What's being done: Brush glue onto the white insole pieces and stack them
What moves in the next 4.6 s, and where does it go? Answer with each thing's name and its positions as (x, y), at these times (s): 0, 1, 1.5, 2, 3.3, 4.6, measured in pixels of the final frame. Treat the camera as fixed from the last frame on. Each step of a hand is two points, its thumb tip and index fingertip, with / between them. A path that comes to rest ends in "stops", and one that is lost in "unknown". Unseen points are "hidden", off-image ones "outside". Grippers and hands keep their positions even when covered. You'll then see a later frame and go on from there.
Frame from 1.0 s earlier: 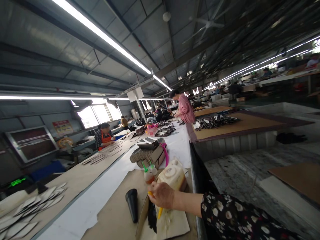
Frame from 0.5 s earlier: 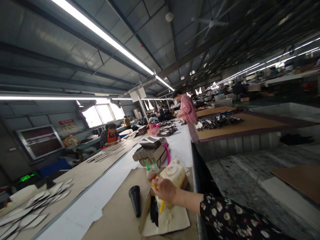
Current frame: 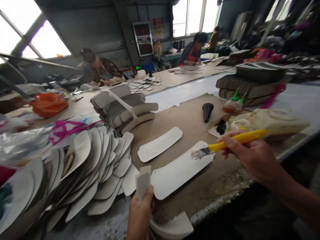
yellow-handled glue brush: (225, 143) (209, 153) (196, 162) (225, 147) (237, 152) (167, 170)
bundle of thin off-white strips: (144, 190) (143, 189) hidden hidden (131, 195) (140, 196)
right hand: (227, 134)/(223, 137) (204, 151)/(205, 153) (193, 161)/(193, 163) (218, 147)/(218, 146) (229, 149)/(225, 149) (166, 184)/(172, 182)

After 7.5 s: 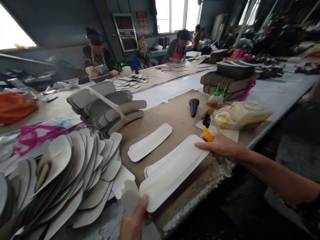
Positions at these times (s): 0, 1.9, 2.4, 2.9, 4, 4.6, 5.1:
yellow-handled glue brush: (216, 148) hidden (171, 162) (198, 143) (198, 182) (186, 181) (201, 137)
bundle of thin off-white strips: (131, 200) (128, 171) (139, 183) (140, 182) (125, 191) (160, 208) (133, 218)
white insole piece: (174, 172) (152, 142) stops
thin off-white strip: hidden hidden hidden hidden hidden (170, 190) (202, 156)
left hand: (149, 191)/(148, 209) (135, 166)/(137, 171) (152, 177)/(147, 177) (151, 179)/(146, 183) (141, 186)/(143, 192) (172, 201)/(179, 207) (153, 204)/(151, 207)

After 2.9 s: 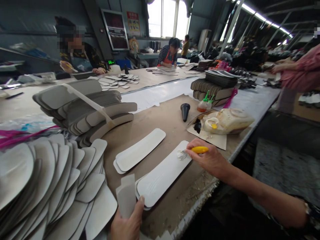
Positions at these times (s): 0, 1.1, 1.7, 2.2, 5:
yellow-handled glue brush: (193, 151) (198, 201) (183, 198) (199, 147) (198, 137)
bundle of thin off-white strips: (127, 199) (108, 217) (152, 236) outside (124, 204)
thin off-white strip: hidden hidden (165, 211) (200, 168) (170, 178)
left hand: (141, 194)/(135, 199) (128, 208)/(131, 213) (168, 226)/(174, 229) (144, 231)/(141, 232) (141, 198)/(134, 201)
right hand: (188, 150)/(188, 153) (191, 205)/(190, 210) (162, 198)/(167, 204) (181, 159)/(187, 164) (187, 142)/(191, 141)

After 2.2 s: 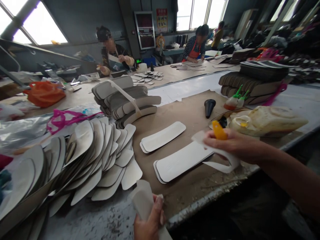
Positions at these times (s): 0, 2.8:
bundle of thin off-white strips: (143, 202) (147, 175)
thin off-white strip: (220, 155) (188, 164)
left hand: (164, 193)/(160, 197) (161, 175)/(155, 176)
right hand: (201, 144)/(206, 151) (208, 135)/(212, 135)

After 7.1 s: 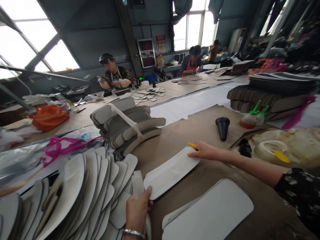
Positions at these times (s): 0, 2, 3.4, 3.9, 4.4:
yellow-handled glue brush: (195, 147) (267, 236) (284, 219) outside outside
bundle of thin off-white strips: (138, 188) outside hidden hidden outside
white insole piece: (172, 172) (173, 189) stops
left hand: (149, 185)/(147, 191) outside unknown
right hand: (189, 153)/(195, 152) (263, 215)/(248, 217) (264, 209)/(264, 212) outside outside

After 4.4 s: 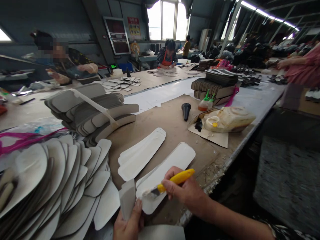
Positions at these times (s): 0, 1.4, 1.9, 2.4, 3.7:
yellow-handled glue brush: (168, 185) (216, 158) (203, 198) (204, 170) (171, 166)
bundle of thin off-white strips: (128, 201) hidden hidden (166, 239) (128, 203)
thin off-white strip: hidden hidden (183, 204) (201, 183) (166, 184)
right hand: (167, 179)/(169, 183) (200, 155)/(203, 165) (184, 193)/(186, 202) (186, 165)/(192, 172) (172, 174)/(174, 171)

